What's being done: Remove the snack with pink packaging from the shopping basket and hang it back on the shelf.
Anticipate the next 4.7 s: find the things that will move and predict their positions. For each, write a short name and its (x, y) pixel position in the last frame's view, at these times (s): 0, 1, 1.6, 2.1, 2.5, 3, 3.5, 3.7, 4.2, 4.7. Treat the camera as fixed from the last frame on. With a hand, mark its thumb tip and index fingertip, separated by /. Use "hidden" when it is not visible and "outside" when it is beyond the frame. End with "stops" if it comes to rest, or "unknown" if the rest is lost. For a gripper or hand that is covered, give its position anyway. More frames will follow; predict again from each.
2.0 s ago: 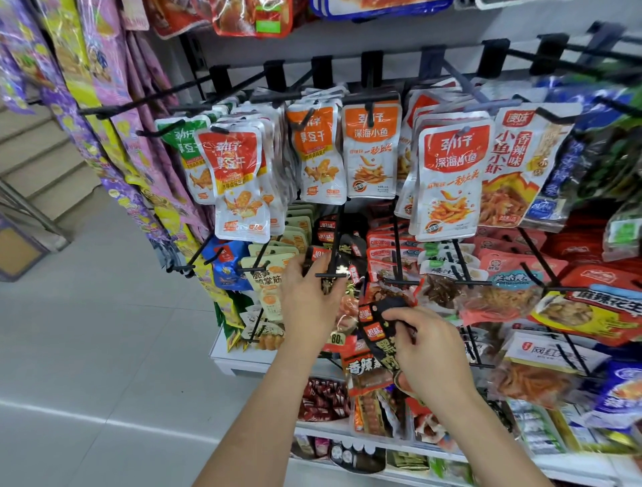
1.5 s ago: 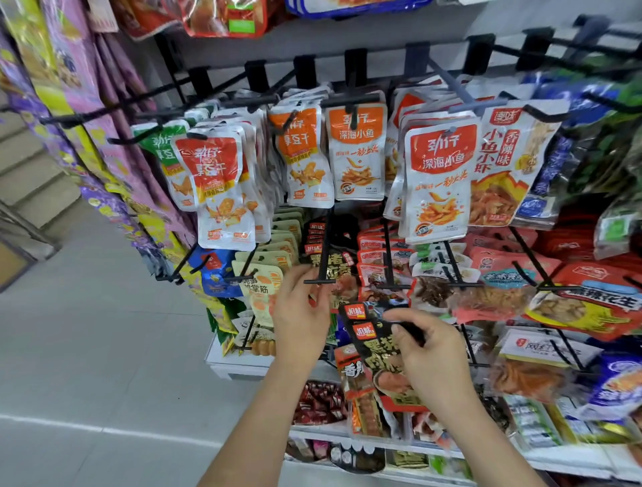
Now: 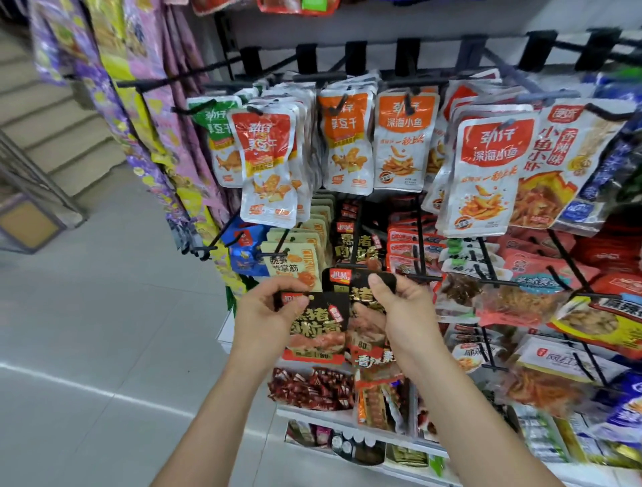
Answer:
black snack packet: (363, 311) (360, 279) hidden hidden hidden hidden hidden hidden hidden hidden
black snack packet: (316, 327) (330, 339) (348, 312) (356, 299) (359, 280) (359, 248) (360, 257) stops
left hand: (303, 299)/(306, 291) (338, 289)/(349, 252) (347, 272)/(352, 257) (345, 270)/(346, 252) (362, 287)/(371, 267) (355, 283)/(366, 240) (355, 300)/(368, 278) (363, 335)/(377, 324) outside outside
right hand: (370, 277)/(362, 280) (379, 285)/(379, 267) (370, 289)/(378, 265) (369, 273)/(372, 269) (375, 286)/(370, 263) (382, 299)/(371, 279) (440, 328)/(424, 316) (487, 370)/(469, 357) outside unknown

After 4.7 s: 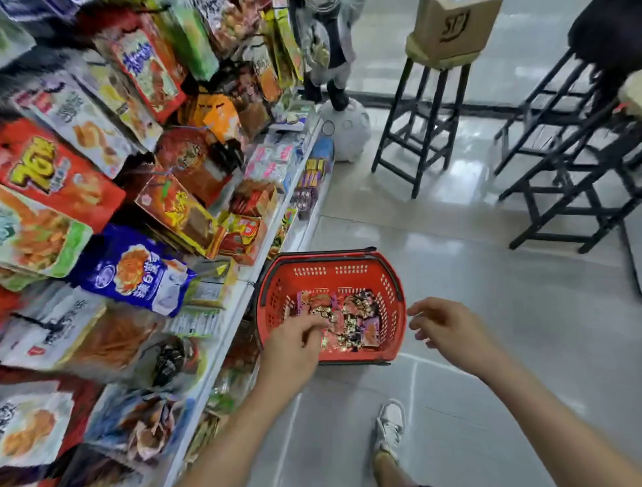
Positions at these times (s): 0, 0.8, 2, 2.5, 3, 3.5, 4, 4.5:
black snack packet: hidden (342, 317) (350, 293) (365, 274) (364, 214) (332, 205) hidden hidden
black snack packet: hidden hidden (321, 294) (339, 275) (336, 222) (272, 218) hidden hidden
black snack packet: hidden (336, 334) (330, 311) (346, 295) (353, 263) (340, 304) hidden hidden
left hand: (318, 330)/(334, 323) (323, 330)/(321, 323) (313, 316)/(314, 303) (327, 301)/(329, 274) (345, 248)/(331, 229) (336, 287)/(306, 276) unknown
right hand: (419, 323)/(406, 322) (348, 327)/(355, 310) (352, 291)/(351, 293) (357, 281)/(358, 279) (354, 226)/(354, 220) (307, 233)/(311, 231) unknown

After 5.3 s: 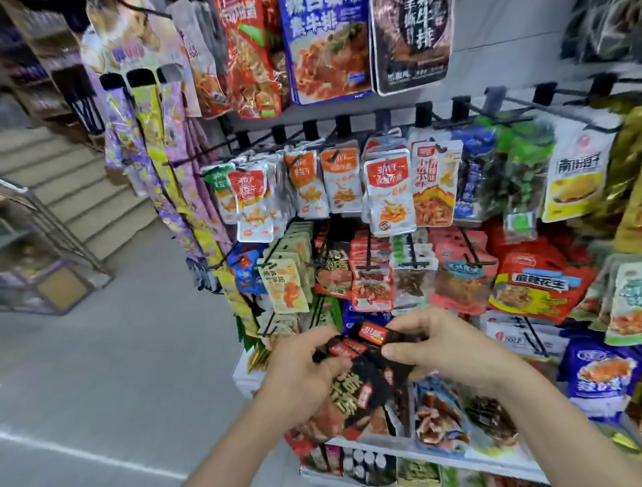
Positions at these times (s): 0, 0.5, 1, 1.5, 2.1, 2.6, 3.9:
black snack packet: (386, 346) (334, 314) (323, 288) (327, 286) (332, 271) (330, 268) hidden
black snack packet: (353, 348) (309, 328) (318, 304) (322, 298) (329, 288) (333, 301) (324, 282)
black snack packet: (341, 400) (301, 367) (302, 327) (305, 324) (312, 325) (313, 336) (313, 320)
left hand: (347, 358)/(346, 358) (300, 336)/(304, 327) (304, 301)/(313, 263) (313, 300)/(316, 264) (320, 293)/(327, 275) (325, 303)/(329, 277) (309, 297)/(317, 264)
right hand: (381, 348)/(378, 348) (332, 308)/(326, 304) (322, 277)/(320, 274) (330, 274)/(327, 269) (336, 284)/(338, 278) (342, 302)/(336, 296) (335, 268)/(328, 270)

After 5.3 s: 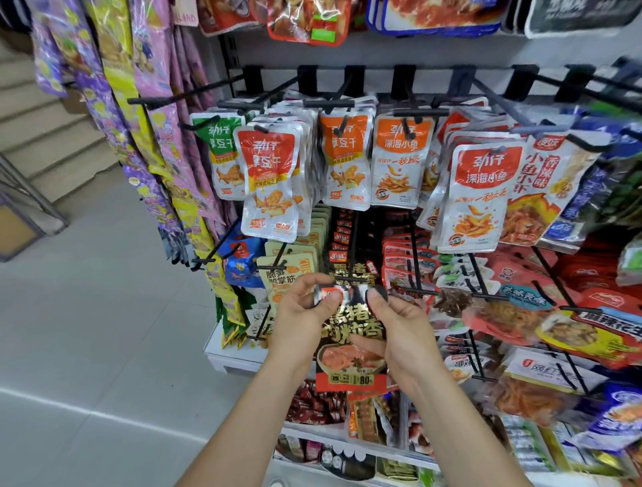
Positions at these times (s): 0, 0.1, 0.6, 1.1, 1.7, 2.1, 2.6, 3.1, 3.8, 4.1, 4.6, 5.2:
black snack packet: (351, 336) (351, 332) (350, 316) (356, 317) (360, 279) (359, 274) (359, 269) (352, 278) hidden hidden hidden hidden
left hand: (340, 293)/(335, 282) (335, 287)/(332, 279) (338, 280)/(350, 267) (347, 284)/(341, 273) (357, 282)/(349, 266) (345, 300)/(353, 267) (340, 291)/(349, 276) (342, 323)/(355, 314) outside outside outside outside
right hand: (367, 291)/(358, 295) (368, 290)/(368, 285) (366, 284)/(370, 286) (370, 285)/(366, 282) (364, 300)/(357, 290) (359, 300)/(369, 253) (359, 306)/(362, 268) (489, 420)/(471, 403) outside unknown

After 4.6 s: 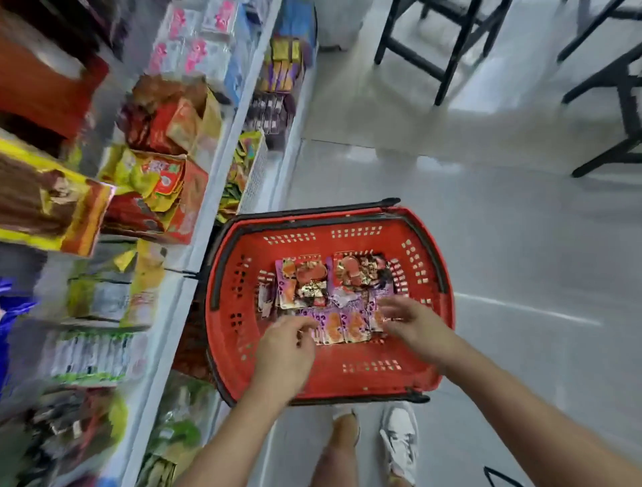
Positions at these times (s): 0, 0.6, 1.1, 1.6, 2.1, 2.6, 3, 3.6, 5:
black snack packet: (312, 282) (313, 281) (316, 287) (333, 298) (330, 308) (337, 317) (333, 310) outside hidden
black snack packet: (361, 271) (358, 271) (361, 276) (344, 276) (329, 280) (320, 296) hidden hidden hidden
black snack packet: hidden (367, 262) (367, 262) (367, 262) (360, 269) (353, 261) (344, 266) outside hidden
left hand: (306, 331)/(319, 321) (312, 305)/(315, 292) (306, 301)/(312, 288) (329, 293)/(328, 294) (323, 288)/(325, 289) (330, 293)/(326, 288) (318, 282)/(316, 285) (325, 404)/(328, 368) unknown
right hand: (379, 322)/(373, 304) (359, 295)/(363, 275) (374, 284)/(376, 284) (359, 287)/(362, 276) (365, 281)/(371, 271) (367, 267)/(367, 263) (366, 261)/(352, 276) (395, 386)/(410, 372) unknown

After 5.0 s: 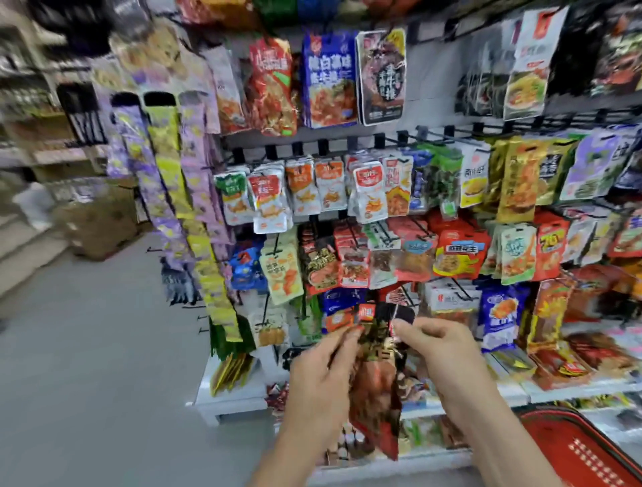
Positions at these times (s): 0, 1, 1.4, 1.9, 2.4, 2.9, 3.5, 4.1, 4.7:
black snack packet: (375, 380) (333, 289) (322, 271) (328, 271) (322, 257) (320, 254) (318, 243) (318, 243) hidden
black snack packet: hidden (362, 304) (346, 299) (350, 298) (355, 282) (346, 276) (333, 291) (319, 271) (323, 266)
left hand: (362, 332)/(374, 336) (318, 265)/(320, 265) (312, 253)/(312, 248) (314, 268)/(313, 257) (323, 274)/(323, 273) (314, 277)/(323, 256) (326, 267)/(325, 265) (294, 278)/(306, 263) (307, 274)/(314, 255)
right hand: (389, 318)/(408, 349) (348, 273)/(347, 280) (334, 272)/(337, 278) (338, 269)/(339, 276) (358, 267)/(356, 271) (359, 270)/(349, 264) (342, 273)/(348, 264) (326, 253)/(325, 253) (332, 261)/(334, 259)

